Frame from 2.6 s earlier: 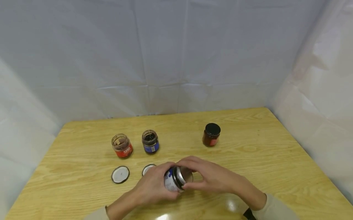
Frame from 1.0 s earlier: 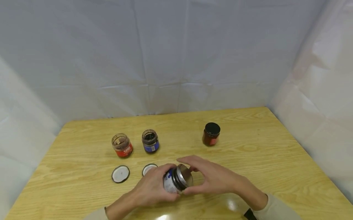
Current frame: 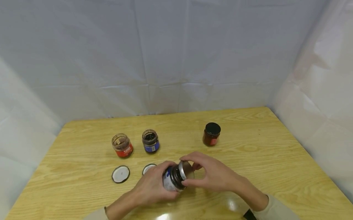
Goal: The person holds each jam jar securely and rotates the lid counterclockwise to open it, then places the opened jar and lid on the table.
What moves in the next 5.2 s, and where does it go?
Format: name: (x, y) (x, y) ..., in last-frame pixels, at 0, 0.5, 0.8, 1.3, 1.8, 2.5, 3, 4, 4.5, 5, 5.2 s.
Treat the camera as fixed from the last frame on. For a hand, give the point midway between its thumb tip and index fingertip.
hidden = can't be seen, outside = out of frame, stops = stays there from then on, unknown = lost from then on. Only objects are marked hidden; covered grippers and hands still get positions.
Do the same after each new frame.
dark jam jar with white and blue label: (173, 178) (173, 170) (174, 165) (178, 160) (178, 156) (180, 149) (181, 145) stops
silver metal jar lid: (187, 171) (191, 167) (193, 167) (195, 169) (196, 171) (196, 172) (196, 172) (197, 171) (195, 169) (190, 171) (187, 171)
left hand: (174, 177) (170, 169) (172, 165) (174, 159) (175, 155) (177, 148) (177, 144) (174, 142) (169, 152) (169, 167) (168, 170)
right hand: (177, 169) (181, 164) (184, 164) (187, 166) (188, 167) (187, 169) (187, 170) (190, 168) (187, 167) (183, 167) (182, 167)

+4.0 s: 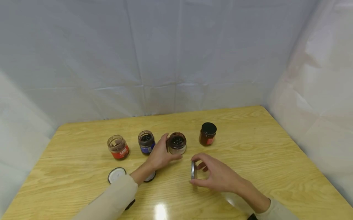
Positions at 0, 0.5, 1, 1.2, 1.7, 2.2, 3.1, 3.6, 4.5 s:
silver metal jar lid: (194, 170) (191, 169) (186, 171) (184, 171) (181, 172) stops
left hand: (171, 142) (166, 153) (166, 168) (165, 171) (165, 174) (164, 174) (163, 174) (161, 173) (168, 154)
right hand: (186, 168) (184, 167) (180, 168) (178, 168) (175, 168) (174, 169) (175, 168) (175, 169) (194, 150)

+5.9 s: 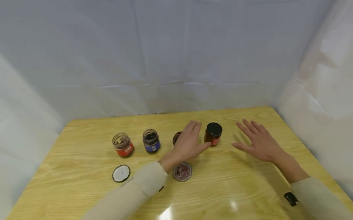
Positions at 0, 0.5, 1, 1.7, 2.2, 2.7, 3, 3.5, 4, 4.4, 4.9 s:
red jam jar with red label: (212, 136) (212, 136) (212, 135) (212, 134) (213, 136) (217, 140) (212, 148) (197, 160) (176, 168) (165, 174) (162, 175)
black jar lid: (215, 128) (215, 128) (214, 129) (214, 128) (216, 131) (220, 134) (218, 143) (204, 157) (183, 165) (174, 171) (172, 172)
left hand: (201, 132) (204, 128) (206, 132) (209, 133) (210, 134) (216, 139) (213, 148) (199, 159) (178, 167) (166, 172) (163, 173)

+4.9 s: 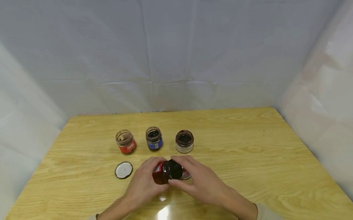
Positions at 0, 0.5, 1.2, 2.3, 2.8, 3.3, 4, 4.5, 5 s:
red jam jar with red label: (165, 173) (164, 175) (167, 179) (168, 180) (167, 180) (166, 183) stops
black jar lid: (175, 169) (175, 172) (180, 176) (179, 177) (179, 175) (179, 181) (180, 182) (179, 178) (178, 183)
left hand: (165, 171) (165, 173) (171, 177) (169, 180) (170, 181) (170, 180) (170, 182) stops
right hand: (166, 166) (165, 169) (167, 176) (168, 176) (168, 171) (167, 181) (166, 181) (168, 176) (167, 181)

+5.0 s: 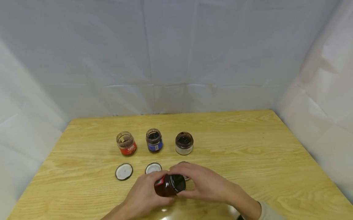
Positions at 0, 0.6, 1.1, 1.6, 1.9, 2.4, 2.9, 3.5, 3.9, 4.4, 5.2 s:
red jam jar with red label: (167, 185) (166, 185) (166, 185) (166, 184) (167, 184) (168, 181) (174, 178) (184, 171) (193, 167) (203, 161) (212, 160)
black jar lid: (178, 183) (179, 183) (179, 184) (179, 181) (181, 182) (187, 172) (203, 165) (214, 164) (222, 165) (230, 166) (232, 166)
left hand: (170, 184) (168, 183) (170, 183) (168, 183) (170, 182) (170, 179) (174, 176) (186, 169) (194, 165) (203, 159) (210, 159)
right hand: (167, 182) (167, 181) (167, 184) (165, 180) (168, 181) (178, 171) (193, 163) (204, 162) (211, 163) (219, 165) (222, 165)

